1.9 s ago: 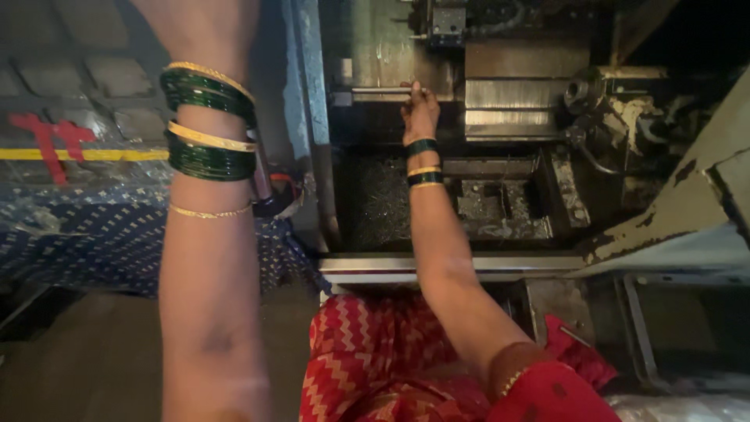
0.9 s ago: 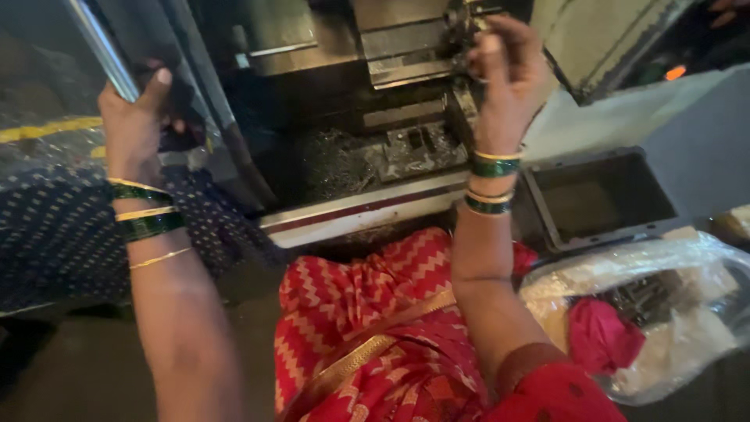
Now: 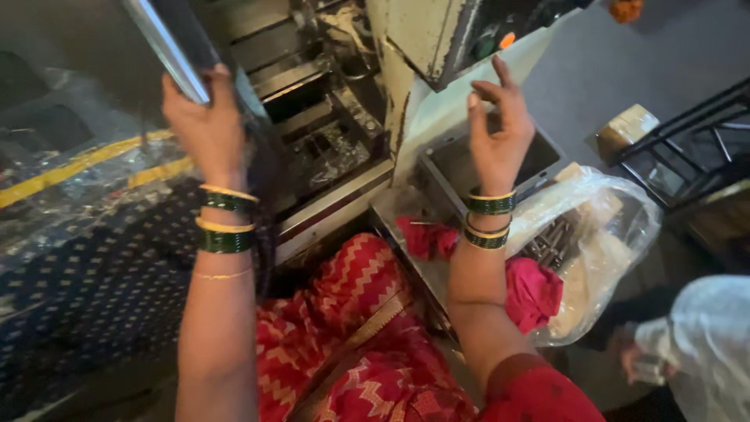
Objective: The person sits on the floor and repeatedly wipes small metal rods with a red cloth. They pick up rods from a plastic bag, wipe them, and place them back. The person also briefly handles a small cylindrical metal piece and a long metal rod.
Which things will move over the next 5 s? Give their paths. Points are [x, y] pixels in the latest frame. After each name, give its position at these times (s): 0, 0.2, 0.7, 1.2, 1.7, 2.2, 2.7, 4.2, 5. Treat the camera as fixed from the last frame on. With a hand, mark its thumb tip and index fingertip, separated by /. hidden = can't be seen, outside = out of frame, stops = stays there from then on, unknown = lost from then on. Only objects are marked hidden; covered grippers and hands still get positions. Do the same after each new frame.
sliding machine door with blue patterned cloth and tape: [100, 199] [153, 170] [197, 139] [194, 143] [194, 142] [195, 143] [196, 144] [206, 153] [206, 153]
large red wiping cloth: [532, 293] [532, 293] [532, 293] [532, 293] [532, 293] [532, 293] [532, 293] [516, 293] [524, 289]
left hand: [219, 69]/[205, 77] [296, 38]/[277, 44] [379, 0]/outside [378, 14]/[352, 3] [377, 16]/[353, 8] [378, 16]/[354, 6] [378, 17]/[348, 2] [383, 305]/[391, 299] [388, 319]/[396, 319]
right hand: [477, 99]/[479, 87] [464, 98]/[467, 86] [463, 95]/[466, 84] [464, 94]/[465, 84] [467, 92]/[470, 81] [470, 90]/[471, 80] [469, 89]/[471, 80] [525, 270]/[546, 249] [537, 270]/[546, 262]

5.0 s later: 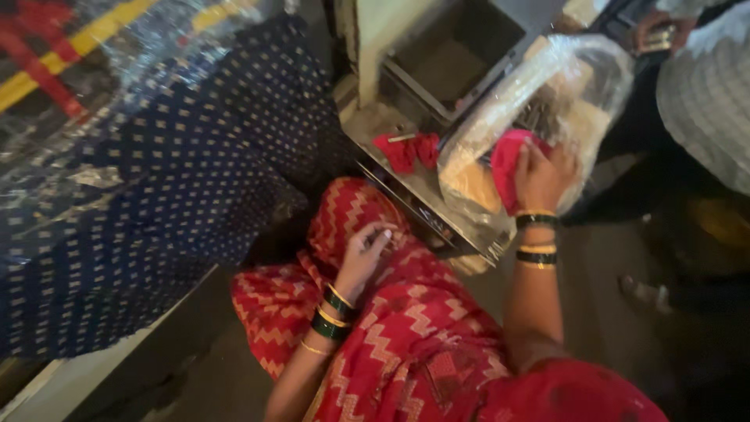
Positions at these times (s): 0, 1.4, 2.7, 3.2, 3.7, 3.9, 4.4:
large red wiping cloth: [513, 164] [307, 207] [328, 189] [363, 178] [362, 184] [342, 204] [331, 226]
left hand: [388, 231]/[395, 229] [327, 221]/[309, 205] [322, 199]/[334, 173] [346, 198]/[330, 180] [367, 212]/[350, 180] [331, 222]/[326, 182] [305, 210]/[314, 203]
right hand: [521, 147]/[527, 138] [321, 222]/[320, 206] [350, 190]/[339, 157] [395, 149]/[387, 121] [378, 159]/[374, 121] [352, 210]/[325, 191] [339, 254]/[329, 253]

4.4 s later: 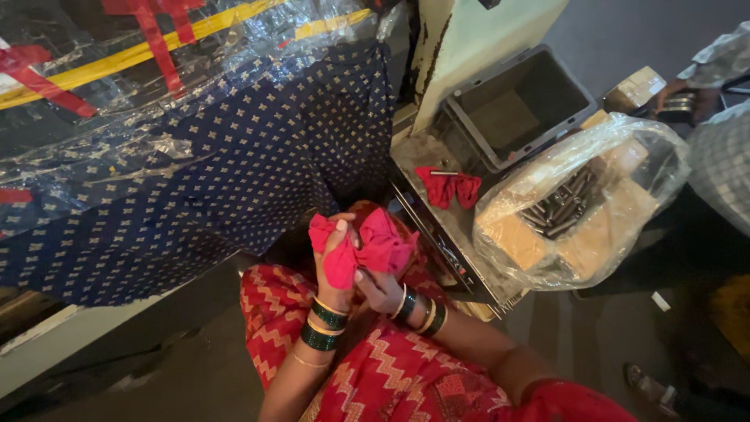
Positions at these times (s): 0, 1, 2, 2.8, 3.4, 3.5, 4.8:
large red wiping cloth: [363, 246] [319, 237] [288, 228] [345, 235] [345, 235] [348, 238] [396, 228]
left hand: [342, 224]/[351, 219] [309, 232]/[289, 209] [285, 239]/[303, 224] [338, 243]/[349, 219] [364, 249]/[362, 221] [380, 257]/[367, 221] [412, 278]/[407, 241]
right hand: [359, 273]/[348, 270] [364, 250]/[368, 218] [351, 282]/[322, 263] [367, 231]/[359, 237] [367, 253]/[360, 207] [365, 260]/[359, 206] [411, 222]/[394, 196]

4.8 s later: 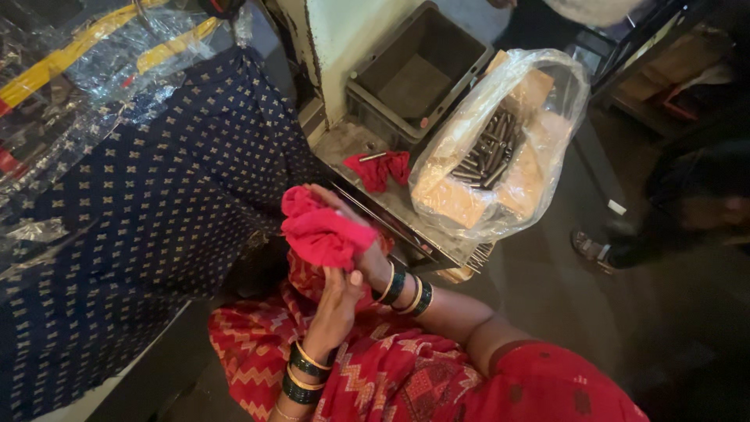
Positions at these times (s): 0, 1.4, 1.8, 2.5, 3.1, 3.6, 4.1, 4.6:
large red wiping cloth: [325, 229] [323, 228] [324, 229] [348, 222] [453, 170] [452, 167] [456, 170] [445, 177]
left hand: [356, 272]/[345, 236] [365, 271]/[349, 238] [372, 275]/[353, 243] [380, 284]/[359, 238] [391, 296]/[390, 255] [391, 291]/[391, 256] [389, 294]/[391, 261] [386, 297]/[391, 265]
right hand: [334, 219]/[311, 198] [332, 239]/[307, 200] [328, 225]/[304, 209] [351, 230]/[341, 194] [454, 174]/[458, 150] [457, 167]/[474, 139] [458, 170]/[472, 141] [445, 167]/[460, 145]

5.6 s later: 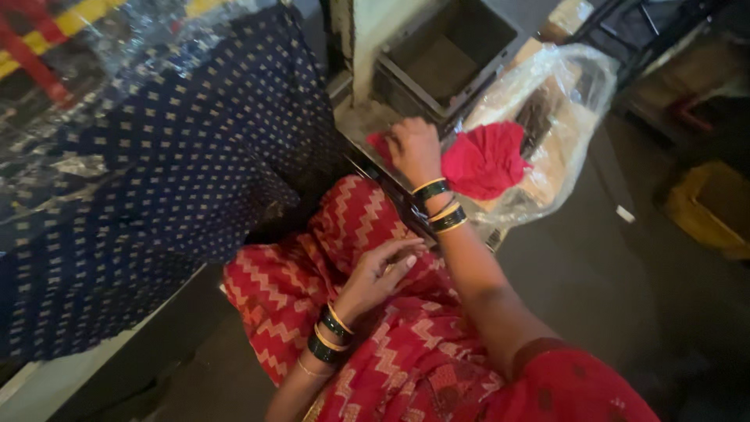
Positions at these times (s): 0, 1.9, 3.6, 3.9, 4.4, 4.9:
left hand: [412, 258]/[422, 241] [375, 226]/[385, 220] [340, 127]/[366, 105] [382, 173]/[391, 156] [391, 209]/[397, 200] [383, 220]/[392, 201]

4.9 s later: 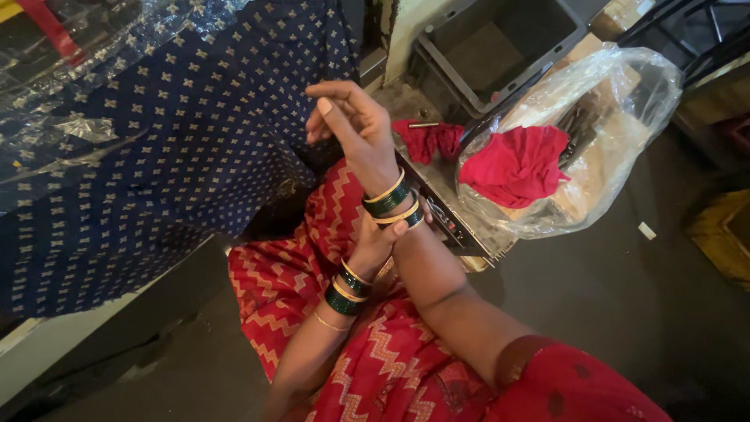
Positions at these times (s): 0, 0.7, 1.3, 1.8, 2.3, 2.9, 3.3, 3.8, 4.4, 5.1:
small hollow metal rod: [423, 124] [423, 124] hidden hidden hidden [397, 103] [348, 158] [332, 171] [293, 201] [290, 191]
left hand: [405, 222]/[416, 201] [393, 229]/[404, 194] [363, 190]/[381, 175] [357, 187]/[372, 186] [350, 185]/[365, 184] [344, 179]/[351, 170] [330, 187]/[320, 161] [322, 209]/[294, 191] [307, 213]/[285, 204] [299, 197]/[281, 191]
right hand: [326, 103]/[314, 91] [305, 138]/[292, 123] [380, 98]/[372, 92] [412, 127]/[412, 125] [416, 122]/[414, 114] [392, 112]/[396, 96] [360, 160]/[368, 140] [350, 162]/[345, 135] [312, 181]/[292, 172] [317, 189]/[312, 184]

